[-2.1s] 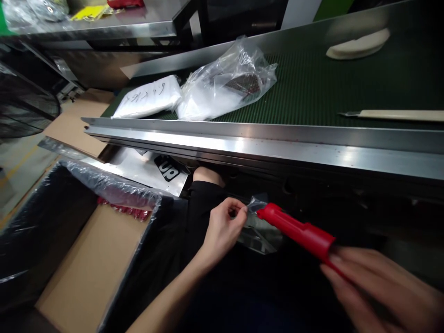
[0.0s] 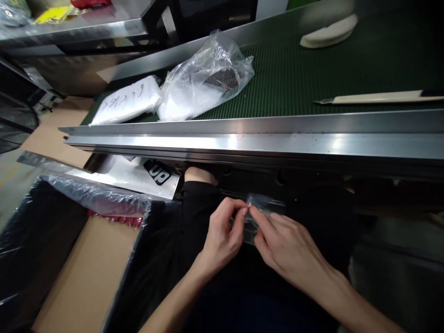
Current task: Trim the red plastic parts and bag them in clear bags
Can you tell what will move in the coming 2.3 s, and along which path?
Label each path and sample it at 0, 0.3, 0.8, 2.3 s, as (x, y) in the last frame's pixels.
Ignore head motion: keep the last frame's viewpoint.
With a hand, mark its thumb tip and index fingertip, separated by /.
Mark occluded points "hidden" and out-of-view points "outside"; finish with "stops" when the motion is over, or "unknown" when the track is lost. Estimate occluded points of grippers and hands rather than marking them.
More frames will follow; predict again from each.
red plastic part: (266, 240) (273, 229) (284, 212) (261, 208)
small clear plastic bag: (257, 211) (247, 221) (252, 223) (246, 210)
left hand: (245, 210)/(249, 211) (235, 204)/(238, 208) (234, 199)/(235, 204) (238, 215)/(242, 212)
right hand: (262, 230)/(249, 209) (264, 232)/(247, 219) (313, 250)/(306, 228) (277, 229)/(277, 226)

